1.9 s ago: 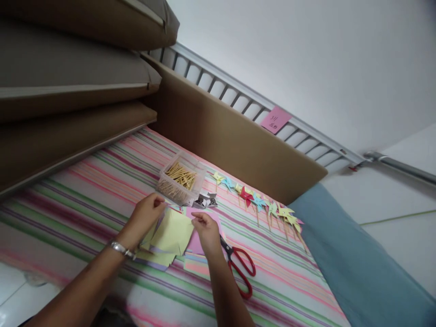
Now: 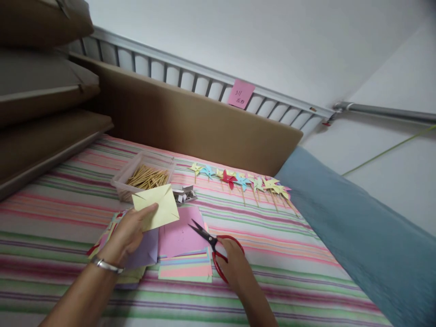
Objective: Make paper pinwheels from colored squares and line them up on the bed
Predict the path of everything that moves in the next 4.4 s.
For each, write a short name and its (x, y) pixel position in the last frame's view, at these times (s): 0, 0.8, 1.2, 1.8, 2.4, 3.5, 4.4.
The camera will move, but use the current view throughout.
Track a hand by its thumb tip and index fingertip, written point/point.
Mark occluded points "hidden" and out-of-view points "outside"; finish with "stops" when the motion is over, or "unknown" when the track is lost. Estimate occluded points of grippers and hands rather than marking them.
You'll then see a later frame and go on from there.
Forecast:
pale yellow paper square: (157, 206) (154, 204) (153, 205) (158, 211) (163, 213) (163, 214) (189, 256)
red-handled scissors: (217, 246) (227, 252) (195, 278) (190, 276) (191, 272) (192, 273) (216, 248)
left hand: (160, 206)/(160, 200) (159, 202)/(158, 196) (156, 203)/(158, 198) (160, 211)/(163, 209) (166, 212)/(167, 210) (166, 212)/(167, 209) (193, 252)/(195, 252)
right hand: (224, 257)/(217, 237) (220, 258)/(212, 245) (183, 291)/(182, 278) (175, 282)/(174, 279) (175, 274)/(175, 271) (177, 275)/(176, 276) (205, 252)/(204, 230)

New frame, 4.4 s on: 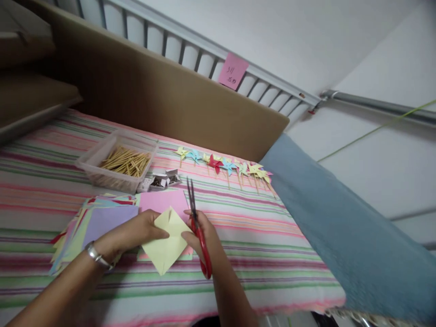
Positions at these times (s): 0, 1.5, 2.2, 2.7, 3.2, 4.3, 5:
pale yellow paper square: (168, 238) (137, 199) (138, 200) (138, 200) (138, 201) (175, 230) (145, 195)
red-handled scissors: (198, 229) (174, 252) (172, 251) (172, 252) (172, 251) (204, 225) (179, 238)
left hand: (172, 235)/(175, 234) (142, 201)/(147, 193) (142, 202)/(147, 193) (143, 202)/(147, 192) (143, 203)/(148, 194) (174, 226)/(177, 226) (151, 198)/(151, 194)
right hand: (185, 233)/(185, 213) (157, 260)/(156, 250) (155, 260)/(156, 250) (156, 261)/(157, 251) (155, 260)/(156, 253) (189, 227)/(191, 213) (165, 240)/(167, 226)

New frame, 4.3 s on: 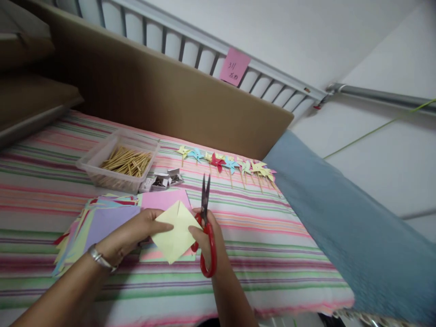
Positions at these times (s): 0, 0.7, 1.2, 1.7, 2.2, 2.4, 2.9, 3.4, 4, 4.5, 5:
pale yellow paper square: (176, 231) (145, 196) (142, 196) (142, 200) (143, 201) (142, 201) (142, 201) (138, 197) (181, 228) (163, 206) (141, 195)
red-handled scissors: (206, 225) (181, 239) (177, 248) (175, 248) (175, 248) (174, 248) (174, 248) (202, 244) (209, 223) (196, 222) (176, 244)
left hand: (175, 227)/(178, 227) (151, 199)/(151, 194) (143, 200)/(148, 193) (144, 202)/(148, 196) (145, 203)/(150, 197) (145, 202)/(150, 197) (144, 203)/(148, 197) (141, 199)/(144, 194) (178, 225)/(182, 227) (168, 207)/(170, 201) (144, 198)/(148, 190)
right hand: (190, 228)/(192, 213) (166, 241)/(168, 227) (163, 258)/(162, 251) (161, 257)/(161, 250) (160, 257)/(160, 250) (161, 256)/(160, 249) (159, 257)/(159, 251) (196, 249)/(188, 237) (195, 226)/(196, 209) (182, 223)/(184, 209) (163, 249)/(161, 244)

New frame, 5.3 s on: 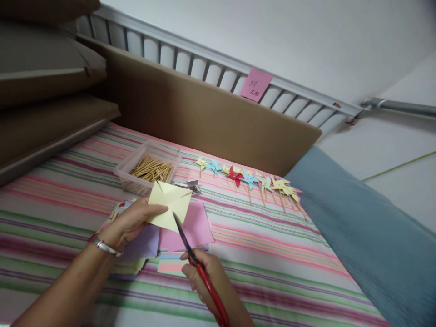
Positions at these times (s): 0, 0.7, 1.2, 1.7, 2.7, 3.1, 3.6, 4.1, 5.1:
pale yellow paper square: (168, 206) (169, 207) (163, 203) (188, 248) (166, 203) (167, 205) (169, 208) (169, 208) (192, 252)
red-handled scissors: (196, 262) (194, 261) (194, 266) (219, 243) (198, 254) (196, 263) (196, 262) (196, 263) (221, 243)
left hand: (172, 209)/(174, 202) (171, 210)/(176, 204) (167, 205)/(169, 199) (189, 249)/(195, 247) (169, 205)/(169, 201) (171, 206)/(171, 200) (172, 209)/(174, 204) (171, 209)/(174, 203) (194, 250)/(199, 249)
right hand: (181, 266)/(180, 260) (179, 266)/(179, 262) (189, 276)/(182, 262) (205, 246)/(208, 226) (185, 257)/(184, 243) (181, 267)/(180, 256) (181, 266)/(178, 254) (180, 269)/(179, 258) (209, 248)/(208, 225)

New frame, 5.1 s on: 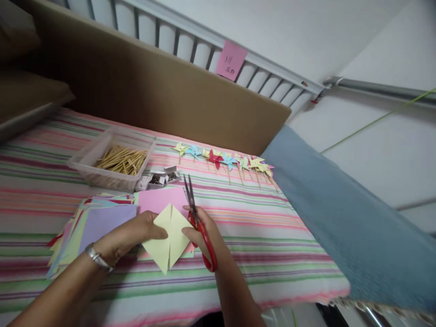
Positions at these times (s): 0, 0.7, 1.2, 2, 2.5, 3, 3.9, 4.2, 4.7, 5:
pale yellow paper square: (169, 236) (153, 204) (138, 199) (139, 201) (140, 202) (138, 200) (176, 225) (173, 217) (154, 206) (146, 202)
red-handled scissors: (198, 223) (186, 219) (172, 244) (170, 247) (172, 248) (172, 250) (206, 217) (202, 216) (190, 226) (181, 243)
left hand: (170, 234)/(176, 232) (160, 204)/(162, 196) (143, 197)/(147, 188) (143, 201)/(148, 193) (144, 202)/(147, 197) (144, 200)/(145, 196) (173, 219)/(178, 221) (179, 215)/(182, 208) (160, 206)/(163, 198) (152, 202)/(154, 197)
right hand: (186, 230)/(184, 208) (174, 221)/(177, 208) (163, 250)/(161, 245) (162, 254)/(160, 248) (160, 256)/(161, 250) (172, 258)/(164, 252) (192, 219)/(196, 206) (189, 215)/(194, 204) (178, 226)/(181, 214) (171, 250)/(169, 242)

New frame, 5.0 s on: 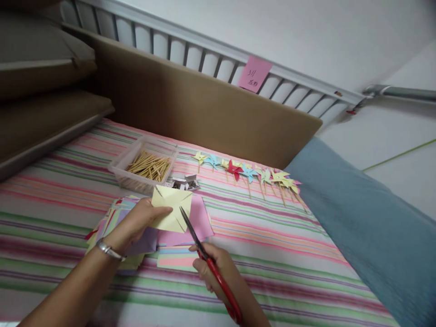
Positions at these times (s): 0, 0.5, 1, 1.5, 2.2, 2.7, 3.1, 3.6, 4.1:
pale yellow paper square: (171, 209) (170, 207) (171, 209) (172, 210) (174, 205) (185, 215) (203, 222) (199, 218) (196, 215)
red-handled scissors: (206, 257) (202, 261) (200, 260) (201, 261) (227, 237) (241, 237) stops
left hand: (177, 209)/(177, 205) (174, 208)/(175, 203) (175, 210)/(176, 205) (175, 211)/(176, 205) (176, 207)/(179, 199) (190, 215)/(192, 206) (198, 223)/(196, 215) (189, 208)/(200, 205) (195, 215)/(198, 211)
right hand: (192, 261)/(190, 252) (190, 268)/(187, 263) (188, 268)/(186, 262) (187, 268)/(186, 264) (225, 245)/(219, 221) (215, 221)/(212, 214) (215, 214)/(216, 215) (210, 239)/(196, 235) (201, 237)/(196, 235)

